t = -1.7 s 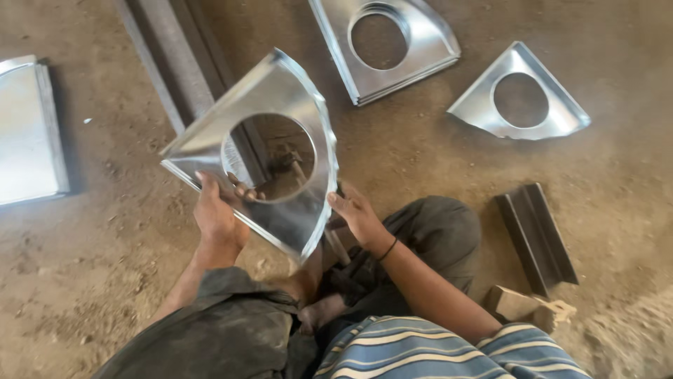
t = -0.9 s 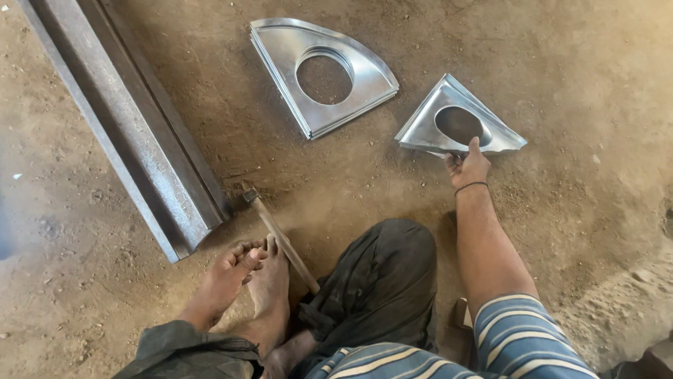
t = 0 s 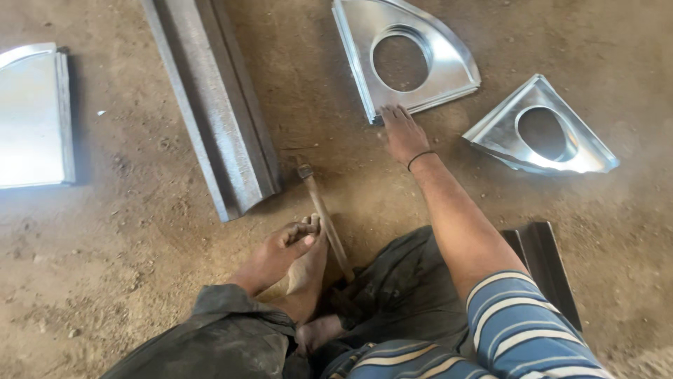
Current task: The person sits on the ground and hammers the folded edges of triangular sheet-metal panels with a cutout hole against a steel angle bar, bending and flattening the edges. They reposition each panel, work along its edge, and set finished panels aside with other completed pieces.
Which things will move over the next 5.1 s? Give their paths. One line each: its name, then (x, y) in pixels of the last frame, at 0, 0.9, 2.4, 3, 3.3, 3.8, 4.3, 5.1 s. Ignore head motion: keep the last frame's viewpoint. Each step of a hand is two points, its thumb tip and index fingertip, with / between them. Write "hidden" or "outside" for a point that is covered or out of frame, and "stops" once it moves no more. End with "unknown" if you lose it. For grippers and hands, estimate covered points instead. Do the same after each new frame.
triangular sheet-metal panel with round hole: (401, 61) (286, 252) (141, 159) (136, 163) (135, 179) (137, 174) (140, 176) (155, 174)
hammer with wooden handle: (324, 219) (324, 219) (322, 221) (322, 220) (328, 215) (310, 210) (304, 217) (308, 192)
left hand: (311, 240)/(314, 229) (305, 199)/(300, 178) (96, 158)/(104, 150) (192, 175)/(160, 146) (231, 189)/(187, 139) (241, 196)/(204, 142) (245, 193)/(211, 141) (249, 201)/(228, 153)
right hand: (380, 135)/(381, 110) (385, 234)/(384, 226) (323, 253)/(331, 225) (323, 256)/(333, 225) (325, 243)/(328, 242) (309, 247)/(314, 250) (322, 243)/(321, 256) (328, 217)/(326, 240)

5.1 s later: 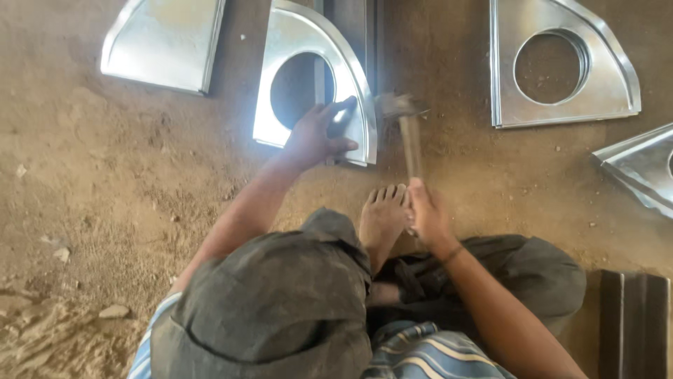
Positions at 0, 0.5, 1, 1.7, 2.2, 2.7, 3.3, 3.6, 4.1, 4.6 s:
triangular sheet-metal panel with round hole: (311, 89) (316, 98) (314, 90) (316, 105) (314, 99) (314, 96) (311, 110) (313, 113) (311, 107) (314, 107)
hammer with wooden handle: (412, 156) (455, 177) (396, 196) (474, 190) (396, 176) (431, 176) (532, 156) (398, 171) (407, 176) (417, 168)
left hand: (355, 149)/(352, 98) (355, 148)/(348, 101) (349, 147)/(337, 94) (354, 138)/(344, 127) (349, 118)/(337, 108) (346, 113)/(332, 106) (349, 129)/(340, 124) (354, 141)/(343, 132) (348, 130)/(342, 124) (344, 120)/(337, 120)
right hand: (430, 182)/(417, 205) (440, 204)/(417, 220) (398, 220)/(394, 241) (441, 189)/(426, 200) (415, 185)/(410, 205) (425, 197)/(406, 216) (504, 209)/(468, 203) (416, 182)/(410, 198) (406, 192)/(402, 211) (422, 181)/(407, 204)

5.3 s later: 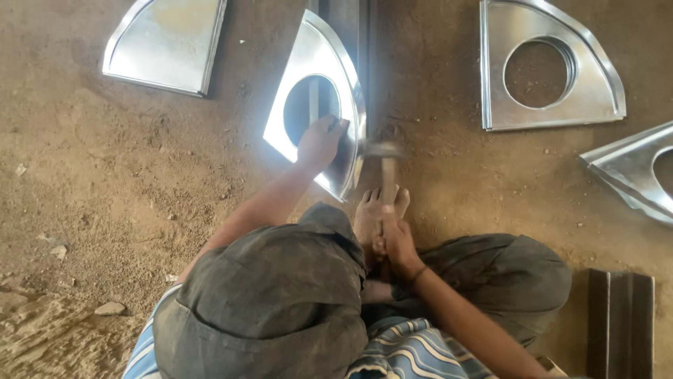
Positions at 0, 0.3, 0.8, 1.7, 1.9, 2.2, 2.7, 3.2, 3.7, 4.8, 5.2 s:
triangular sheet-metal panel with round hole: (318, 109) (318, 117) (320, 127) (317, 120) (317, 115) (313, 128) (315, 142) (318, 135) (316, 125) (310, 151) (310, 145)
hammer with wooden handle: (388, 195) (489, 157) (469, 156) (457, 181) (399, 188) (486, 161) (461, 158) (501, 165) (463, 186) (506, 205) (555, 184)
left hand: (344, 121)/(338, 128) (350, 123)/(345, 130) (349, 147)/(347, 150) (345, 130)/(343, 143) (345, 122)/(345, 121) (351, 139)/(343, 144) (349, 165)/(344, 163) (346, 147)/(346, 160) (344, 130)/(346, 140) (346, 162)/(347, 171) (344, 152)/(341, 167)
right hand: (411, 207)/(396, 227) (486, 202)/(453, 212) (466, 196)/(442, 210) (441, 193)/(419, 210) (397, 204)/(384, 228) (488, 201)/(448, 202) (457, 202)/(433, 215) (473, 197)/(445, 206) (444, 195)/(415, 209) (446, 206)/(429, 208) (493, 217)/(456, 221)

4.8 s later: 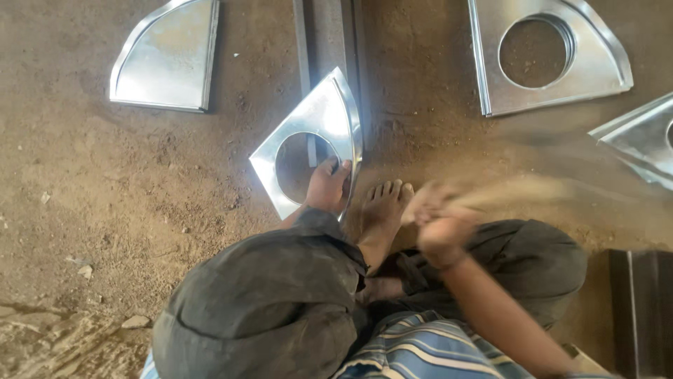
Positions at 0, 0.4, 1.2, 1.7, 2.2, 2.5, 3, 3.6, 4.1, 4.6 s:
triangular sheet-metal panel with round hole: (310, 156) (310, 150) (314, 138) (314, 135) (315, 133) (316, 131) (309, 138) (309, 160) (311, 152) (314, 151)
hammer with wooden handle: (505, 193) (552, 168) (459, 135) (465, 174) (430, 155) (432, 160) (402, 172) (430, 155) (426, 147) (463, 146)
left hand: (347, 163)/(349, 172) (344, 154)/(342, 168) (341, 135)/(345, 150) (340, 131)/(345, 145) (341, 128)/(348, 143) (341, 125)/(347, 139) (338, 119)/(339, 129) (338, 161)/(343, 169) (337, 151)/(344, 159) (336, 147)/(343, 157)
right hand: (445, 199)/(430, 202) (493, 206)/(458, 212) (444, 174)/(422, 194) (453, 189)/(419, 207) (423, 168)/(404, 192) (426, 175)/(406, 198) (407, 199)/(403, 215) (435, 188)/(422, 206) (434, 182)/(417, 201) (449, 181)/(423, 197)

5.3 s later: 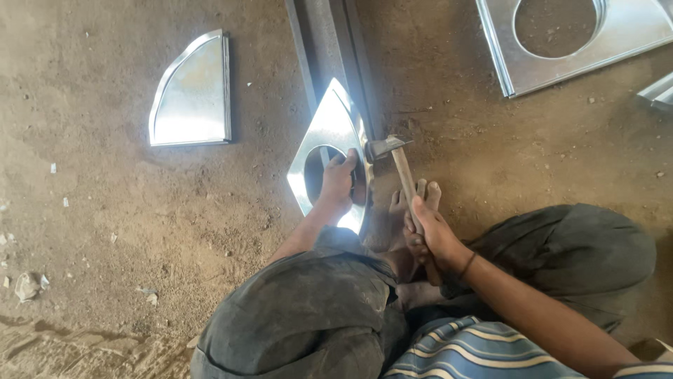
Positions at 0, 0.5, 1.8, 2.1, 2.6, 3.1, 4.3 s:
triangular sheet-metal panel with round hole: (329, 162) (328, 182) (329, 165) (329, 186) (327, 184) (327, 159) (331, 134)
hammer with wooden handle: (408, 192) (572, 192) (428, 181) (481, 153) (402, 183) (430, 155) (431, 178)
left hand: (351, 145)/(359, 155) (357, 165)/(359, 175) (347, 139)/(351, 151) (352, 169)/(354, 182) (351, 171)/(356, 174) (357, 146)/(359, 153) (348, 133)/(360, 133)
right hand: (412, 206)/(409, 232) (511, 223)/(469, 212) (424, 199)/(413, 223) (469, 189)/(443, 206) (421, 189)/(415, 214) (446, 183)/(446, 213) (439, 210)/(439, 231)

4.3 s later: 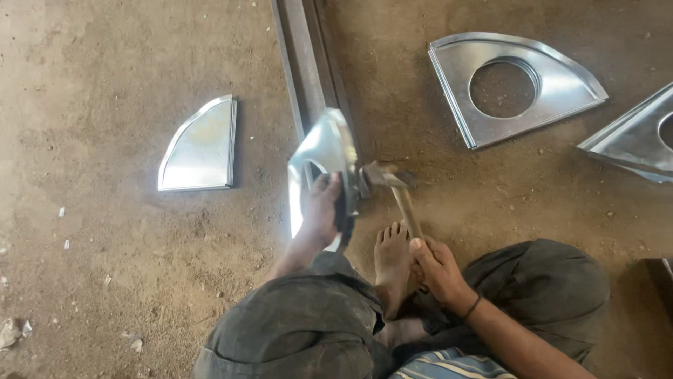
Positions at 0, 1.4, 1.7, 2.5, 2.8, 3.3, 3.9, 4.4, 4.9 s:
triangular sheet-metal panel with round hole: (321, 179) (309, 152) (317, 156) (306, 183) (260, 216) (259, 230) (255, 239) stops
hammer with wooden handle: (407, 216) (434, 222) (433, 223) (432, 226) (435, 222) (334, 226) (325, 216) (315, 235) (323, 225)
left hand: (335, 178)/(346, 178) (281, 185)/(297, 183) (322, 198)/(328, 205) (317, 171)/(319, 156) (267, 201)/(260, 199) (255, 231)/(252, 223) (253, 238)/(250, 234) stops
right hand: (415, 243)/(416, 264) (429, 229)/(432, 229) (428, 229)/(430, 233) (427, 226)/(428, 234) (426, 224)/(431, 231) (342, 234)/(335, 245) (325, 231)/(328, 247) (321, 246)/(330, 264) (324, 238)/(330, 254)

